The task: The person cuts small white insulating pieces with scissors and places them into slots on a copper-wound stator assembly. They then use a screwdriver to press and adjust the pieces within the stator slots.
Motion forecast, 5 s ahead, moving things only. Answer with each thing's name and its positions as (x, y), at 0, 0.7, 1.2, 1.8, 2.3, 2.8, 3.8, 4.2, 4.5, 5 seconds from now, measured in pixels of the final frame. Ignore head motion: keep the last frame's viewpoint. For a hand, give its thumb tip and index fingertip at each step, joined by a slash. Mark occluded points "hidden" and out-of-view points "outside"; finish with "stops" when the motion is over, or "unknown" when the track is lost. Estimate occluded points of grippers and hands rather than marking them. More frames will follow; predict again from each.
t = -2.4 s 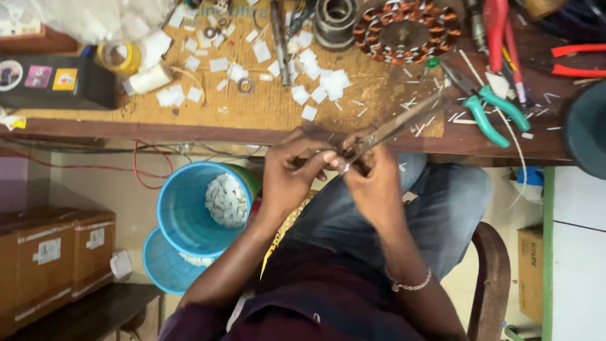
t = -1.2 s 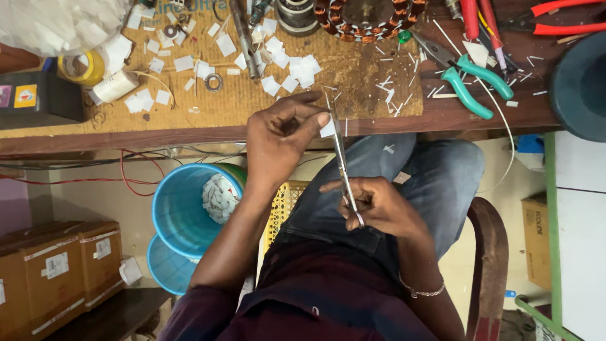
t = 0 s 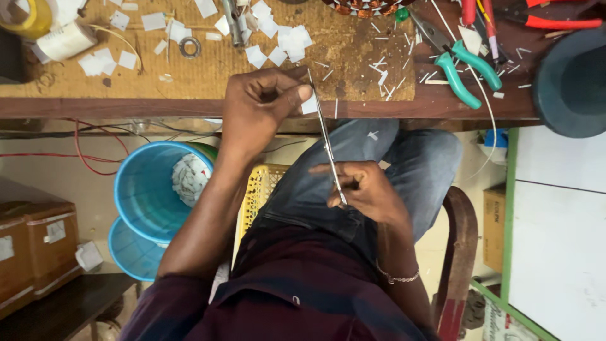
long metal scissors: (327, 144) (457, 134) (487, 116) (449, 135) (482, 169) (453, 150) (381, 154) (348, 142) (339, 139) (336, 137)
small white insulating paper piece: (310, 103) (351, 109) (380, 120) (379, 134) (378, 145) (374, 137) (365, 121) (343, 102) (333, 97) (324, 94)
left hand: (306, 92)/(303, 97) (343, 97)/(334, 111) (377, 124)/(373, 126) (358, 135)/(361, 124) (369, 144)/(369, 142) (364, 157)/(387, 149) (359, 120)/(362, 107) (341, 93)/(338, 96) (331, 87)/(329, 91) (321, 82)/(320, 89)
right hand: (328, 202)/(317, 173) (356, 127)/(384, 109) (387, 129)/(409, 117) (376, 137)/(393, 123) (389, 152)/(409, 141) (383, 151)/(393, 142) (357, 212)/(351, 170) (342, 213)/(325, 170) (334, 213)/(318, 164) (331, 206)/(316, 162)

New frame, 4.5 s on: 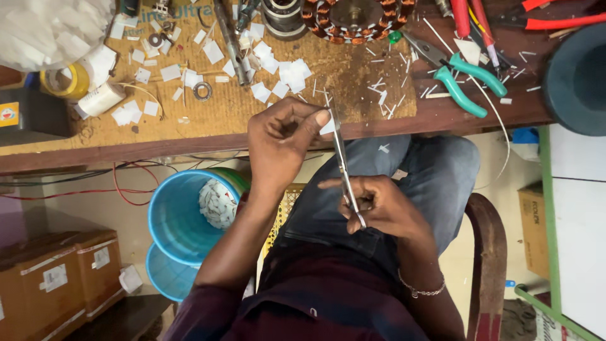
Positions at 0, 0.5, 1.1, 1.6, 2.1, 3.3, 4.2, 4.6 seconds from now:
long metal scissors: (341, 161) (339, 158) (339, 159) (387, 138) (492, 145) (370, 168) (368, 172) (424, 145)
small white insulating paper piece: (328, 124) (319, 122) (320, 124) (322, 117) (377, 147) (355, 129) (351, 133) (349, 118)
left hand: (324, 115)/(323, 119) (315, 111)/(316, 117) (317, 113)/(316, 119) (316, 108)/(318, 110) (371, 155)/(367, 150) (347, 126)/(346, 130) (349, 128)/(349, 132) (343, 116)/(344, 107)
right hand: (342, 235)/(323, 186) (340, 227)/(321, 184) (340, 216)/(326, 181) (348, 194)/(351, 158) (386, 148)/(412, 132) (362, 245)/(346, 189) (359, 237)/(350, 199) (385, 201)/(398, 161)

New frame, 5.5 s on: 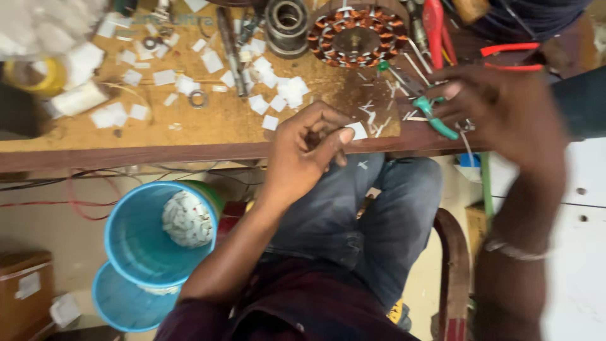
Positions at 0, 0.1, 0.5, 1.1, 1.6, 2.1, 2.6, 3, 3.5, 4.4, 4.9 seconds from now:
small white insulating paper piece: (357, 131) (357, 130) (357, 135) (358, 143) (363, 143) (375, 143) (374, 156) (376, 167) (376, 166) (378, 155) (379, 150)
left hand: (350, 131)/(348, 125) (349, 134)/(349, 130) (348, 133)/(349, 129) (354, 137)/(354, 135) (356, 137)/(358, 133) (371, 147)/(375, 136) (372, 158)/(371, 148) (373, 169)/(366, 162) (369, 167)/(369, 163) (364, 160)/(363, 154) (370, 155)/(375, 141)
right hand: (452, 92)/(441, 84) (401, 133)/(396, 106) (365, 136)/(366, 123) (367, 142)/(374, 133) (367, 136)/(369, 131) (381, 139)/(391, 126) (373, 155)/(387, 153) (378, 169)/(391, 165) (376, 170)/(382, 158) (370, 158)/(365, 157) (384, 154)/(388, 144)

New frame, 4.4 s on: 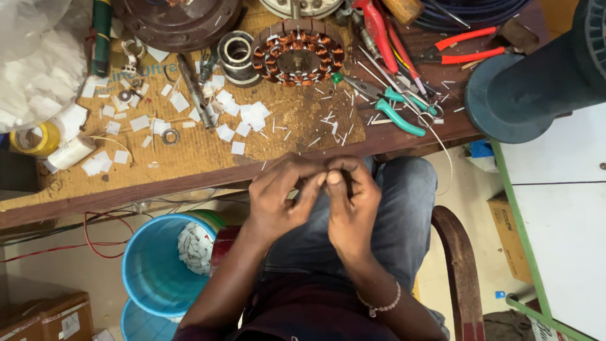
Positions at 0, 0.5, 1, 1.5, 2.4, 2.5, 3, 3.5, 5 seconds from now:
long metal scissors: (402, 90) (402, 90) (402, 90) (402, 90) (402, 90) (396, 97) (464, 122) (337, 197) (333, 199)
small white insulating paper piece: (336, 167) (338, 161) (332, 160) (356, 163) (325, 146) (324, 150) (316, 165) (320, 164) (315, 168)
left hand: (322, 174)/(318, 168) (330, 167)/(331, 154) (327, 162)/(326, 157) (341, 180)/(344, 162) (322, 154)/(321, 129) (322, 158)/(319, 128) (313, 159)/(317, 160) (314, 160)/(315, 162) (308, 161)/(310, 165)
right hand: (331, 171)/(328, 170) (342, 165)/(348, 154) (333, 168)/(340, 155) (360, 165)/(359, 152) (423, 122)/(436, 101) (419, 128)/(428, 96) (433, 175)/(429, 162) (348, 261)/(328, 219) (344, 257)/(323, 218)

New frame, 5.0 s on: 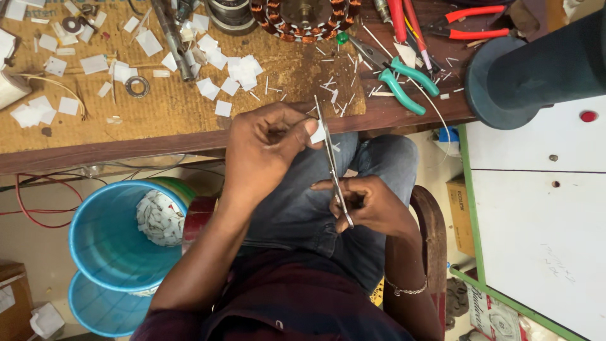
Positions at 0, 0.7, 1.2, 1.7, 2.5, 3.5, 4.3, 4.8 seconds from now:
long metal scissors: (332, 169) (344, 173) (439, 59) (420, 61) (459, 16) stops
small white insulating paper piece: (318, 133) (314, 128) (318, 114) (328, 120) hidden outside outside outside
copper-wound stator: (305, 12) (305, 12) (305, 12) (305, 12) (305, 12) outside outside outside
left hand: (311, 124)/(313, 129) (308, 121)/(309, 125) (309, 122)/(303, 88) (323, 121)/(316, 78) (365, 81)/(351, 45) outside outside outside
right hand: (336, 229)/(315, 189) (344, 222)/(334, 189) (433, 125)/(452, 111) (451, 95)/(464, 88) (383, 97)/(373, 86) outside outside outside

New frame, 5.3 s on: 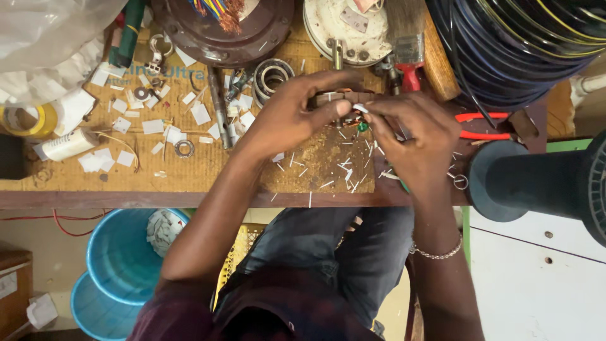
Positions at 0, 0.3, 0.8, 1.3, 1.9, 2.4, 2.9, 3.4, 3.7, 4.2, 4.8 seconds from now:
small white insulating paper piece: (361, 108) (360, 107) (365, 104) (368, 98) (360, 97) (362, 97) (357, 95) (351, 99) (347, 101) (341, 105) (336, 104)
copper-wound stator: (345, 104) (347, 102) (354, 100) (360, 93) (350, 95) (353, 98) (352, 96) (349, 96) (336, 104) (333, 110) (327, 109)
left hand: (351, 107)/(360, 73) (352, 113)/(358, 88) (358, 111)/(354, 81) (358, 108)/(358, 77) (355, 115)/(357, 74) (346, 112)/(361, 79) (336, 109)/(350, 75) (326, 114)/(339, 82) (331, 106)/(339, 73) (325, 113)/(338, 90) (329, 112)/(345, 90)
right hand: (368, 112)/(375, 103) (371, 112)/(375, 104) (374, 117)/(375, 106) (373, 113)/(374, 103) (373, 110)/(368, 101) (376, 103)/(373, 97) (368, 100)/(365, 96) (360, 103)/(356, 99) (352, 106)/(343, 93) (357, 114)/(349, 107) (350, 112)/(345, 105)

